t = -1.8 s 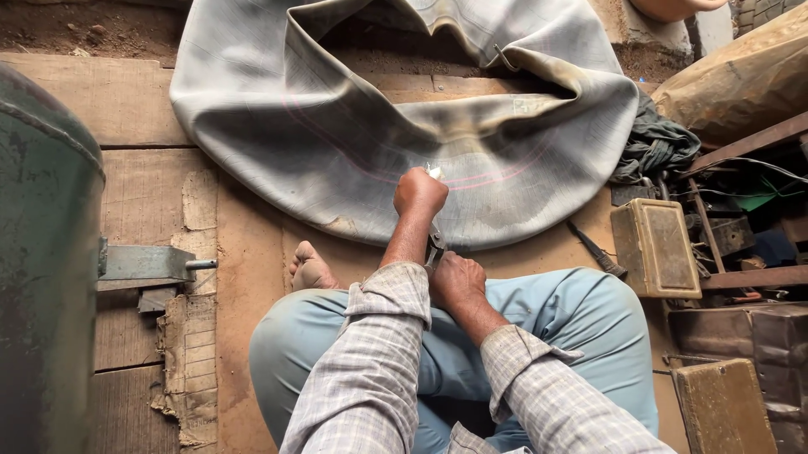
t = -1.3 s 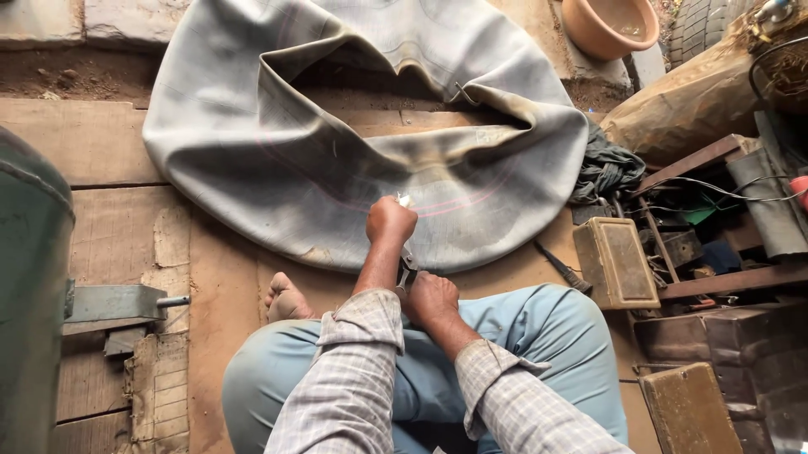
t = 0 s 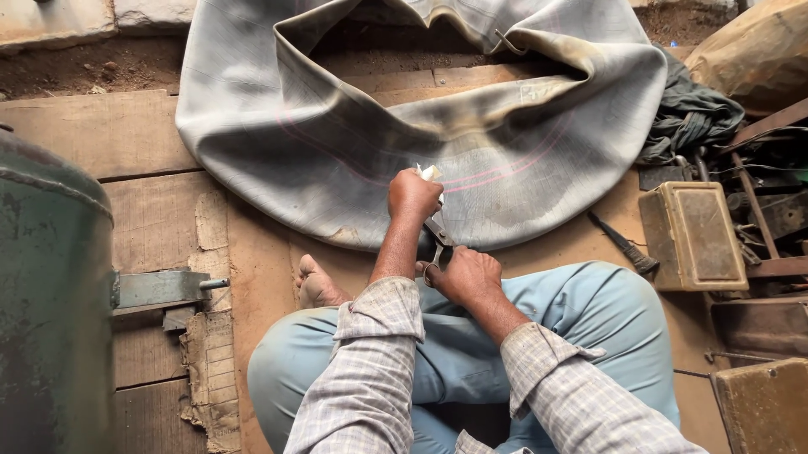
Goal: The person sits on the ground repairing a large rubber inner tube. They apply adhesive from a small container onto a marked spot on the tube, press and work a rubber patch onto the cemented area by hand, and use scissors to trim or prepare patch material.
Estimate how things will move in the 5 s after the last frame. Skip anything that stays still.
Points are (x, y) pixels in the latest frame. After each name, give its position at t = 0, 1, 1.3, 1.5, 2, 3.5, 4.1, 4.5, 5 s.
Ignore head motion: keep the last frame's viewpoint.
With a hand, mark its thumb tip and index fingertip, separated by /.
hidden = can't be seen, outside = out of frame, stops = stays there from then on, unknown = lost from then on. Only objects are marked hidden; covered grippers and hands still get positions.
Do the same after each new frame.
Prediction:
large metal scissors: (441, 237) (443, 230) (482, 211) (498, 196) stops
black rubber strip with white backing: (428, 175) (427, 171) (393, 140) (368, 147) (403, 200) stops
left hand: (434, 188)/(431, 186) (434, 182)/(429, 180) (401, 150)/(395, 150) (377, 151)/(386, 152) (413, 213)/(405, 204) (407, 213)/(397, 204) (406, 215)/(398, 207) (406, 217)/(398, 207) (413, 217)/(400, 211)
right hand: (420, 270)/(462, 267) (427, 263)/(458, 267) (465, 235)/(500, 239) (512, 215)/(513, 208) (445, 193)/(447, 193) (428, 219)/(427, 222) (421, 220)/(424, 225) (424, 220)/(437, 219) (479, 182)/(489, 181)

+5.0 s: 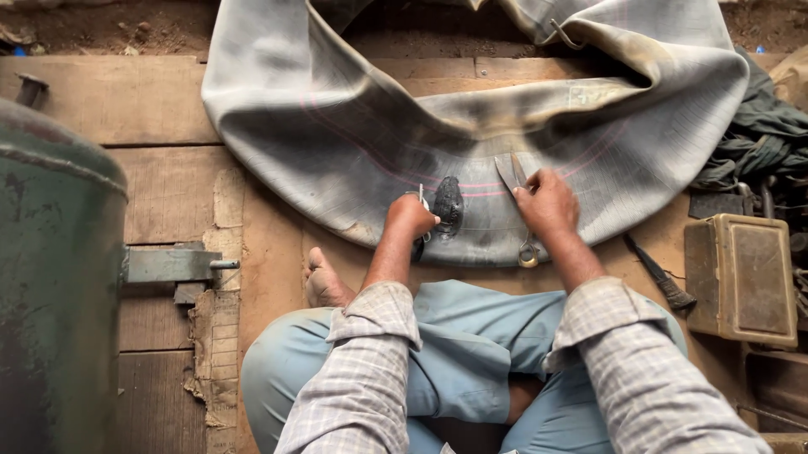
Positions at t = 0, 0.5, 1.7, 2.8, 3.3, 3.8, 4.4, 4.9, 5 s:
large metal scissors: (521, 195) (535, 213) (510, 239) (502, 244) (509, 237) (574, 212) stops
black rubber strip with white backing: (424, 203) (430, 198) (425, 202) (422, 200) (424, 207) (406, 195) (491, 196) (465, 209) (458, 215)
left hand: (438, 222)/(424, 214) (446, 225)/(422, 212) (436, 229)/(422, 213) (420, 218)/(421, 208) (428, 223)/(420, 210) (421, 177)/(420, 180) (414, 178)/(405, 188) (436, 240)/(426, 223) (437, 239)/(425, 224)
right hand: (513, 193)/(526, 193) (520, 200)/(539, 181) (462, 225)/(477, 230) (451, 230)/(466, 232) (461, 221)/(476, 222) (466, 218)/(473, 195) (526, 181)/(533, 170) (468, 211)/(468, 215) (461, 217)/(460, 217)

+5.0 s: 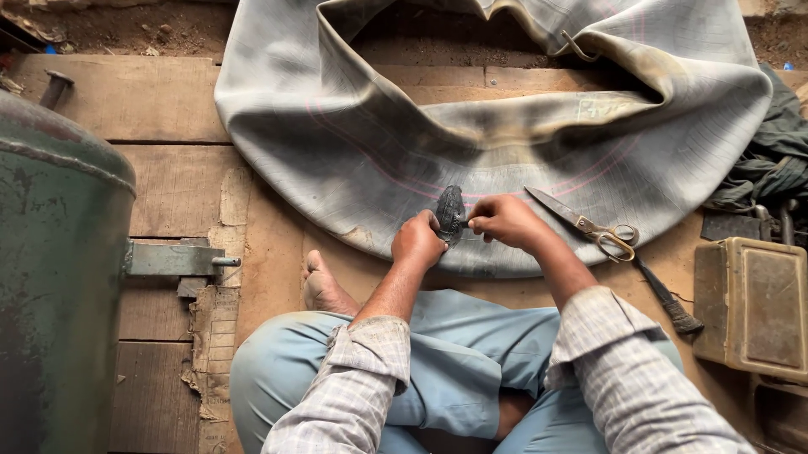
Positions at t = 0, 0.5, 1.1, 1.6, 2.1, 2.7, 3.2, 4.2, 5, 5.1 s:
black rubber strip with white backing: (467, 222) (452, 222) (452, 222) (451, 221) (451, 222) (454, 220) (464, 216) (470, 211) (462, 203) (461, 203)
left hand: (444, 246)/(434, 229) (444, 243)/(437, 232) (437, 241)/(438, 230) (435, 240)/(438, 230) (437, 241)/(439, 231) (454, 238)/(434, 228) (455, 240)/(434, 235) (459, 236)/(436, 229) (449, 246)/(454, 222) (449, 248)/(454, 221)
right hand: (470, 224)/(469, 224) (460, 229)/(456, 225) (458, 228)/(460, 228) (457, 228)/(456, 227) (457, 229)/(458, 226) (464, 232)/(462, 231) (468, 221)/(471, 214) (469, 217)/(473, 207) (459, 210)/(465, 199) (460, 211)/(464, 199)

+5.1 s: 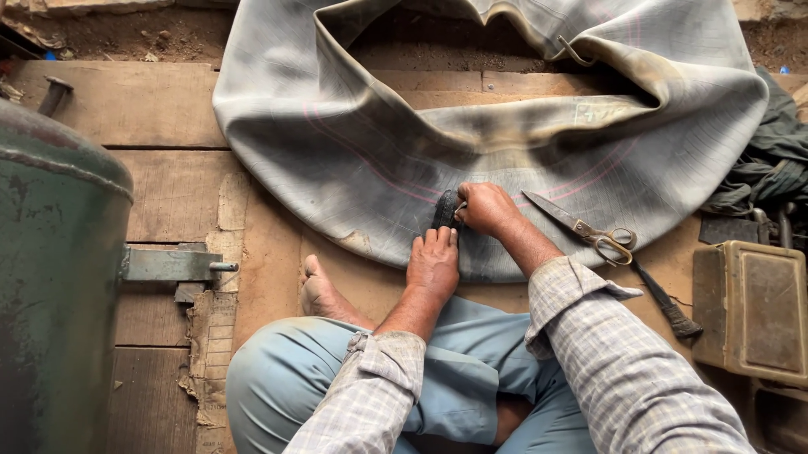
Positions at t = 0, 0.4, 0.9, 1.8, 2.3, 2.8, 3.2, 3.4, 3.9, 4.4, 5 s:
large metal scissors: (581, 228) (581, 228) (581, 228) (581, 228) (581, 228) (581, 228) (581, 228) (581, 228) (581, 228) (581, 228) (579, 247)
black rubber strip with white backing: (460, 208) (460, 208) (460, 205) (460, 204) (458, 203) (461, 203) (461, 200) (461, 201) (465, 209) (460, 184) (461, 180)
left hand: (447, 252)/(453, 226) (448, 259)/(449, 228) (448, 255)/(447, 225) (447, 260)/(449, 224) (452, 254)/(452, 216) (452, 257)/(448, 217) (452, 258)/(450, 217) (457, 265)/(453, 218) (438, 225)/(438, 220) (465, 201)/(459, 198) (467, 199)/(459, 195)
right hand: (458, 216)/(462, 204) (458, 214)/(463, 203) (458, 211)/(463, 202) (457, 208)/(463, 201) (458, 206)/(463, 200) (459, 206)/(466, 198) (461, 204)/(465, 198) (459, 206)/(464, 200) (472, 205)/(472, 202) (540, 193)/(546, 179) (587, 258)/(598, 255)

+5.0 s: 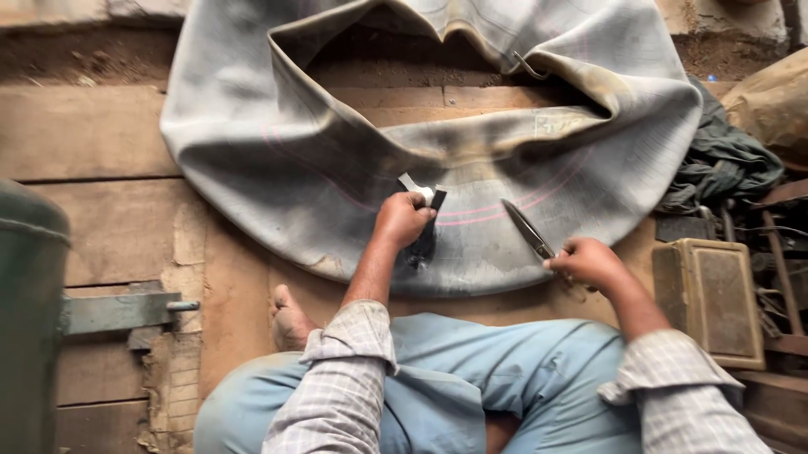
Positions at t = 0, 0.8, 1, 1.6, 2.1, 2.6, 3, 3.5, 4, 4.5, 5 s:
large metal scissors: (545, 252) (552, 246) (542, 240) (467, 239) (456, 237) (462, 240) (501, 215) (484, 224) (480, 243) stops
black rubber strip with white backing: (425, 194) (428, 195) (428, 195) (426, 191) (426, 190) (416, 167) (353, 174) (366, 204) (367, 210) stops
left hand: (434, 213)/(425, 209) (433, 214)/(428, 210) (432, 211)/(427, 210) (432, 209)/(425, 200) (433, 209)/(425, 200) (423, 185)/(414, 180) (359, 194)/(322, 145) (414, 257)/(358, 219) (419, 264)/(357, 215) stops
right hand: (554, 261)/(564, 257) (553, 269)/(562, 280) (532, 273)/(558, 266) (478, 282)/(500, 245) (466, 279)/(487, 242) (474, 271)/(497, 251) (518, 239)/(514, 224) (477, 230)/(483, 213) (440, 244)/(459, 254) (440, 248)/(457, 247) (435, 242)/(455, 243)

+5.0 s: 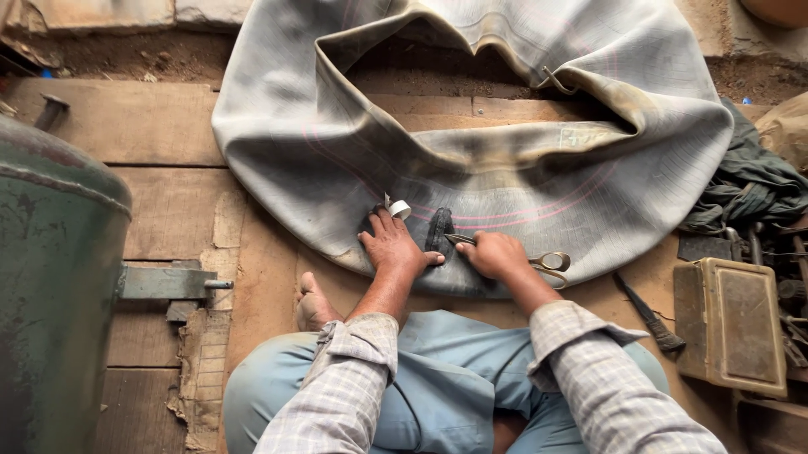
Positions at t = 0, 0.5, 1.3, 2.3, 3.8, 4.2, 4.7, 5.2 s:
large metal scissors: (508, 252) (508, 253) (505, 260) (511, 259) (502, 271) (505, 267) (497, 271) (498, 269)
left hand: (444, 263)/(390, 212) (444, 262)/(391, 212) (436, 240)/(391, 207) (436, 241)/(391, 207) (434, 275)/(391, 214) stops
right hand: (460, 243)/(479, 247) (457, 245)/(476, 247) (459, 248)/(475, 249) (466, 244)/(481, 245) (452, 267)/(469, 267) (458, 261)/(471, 259) (453, 257)/(468, 259) (449, 258)/(465, 260)

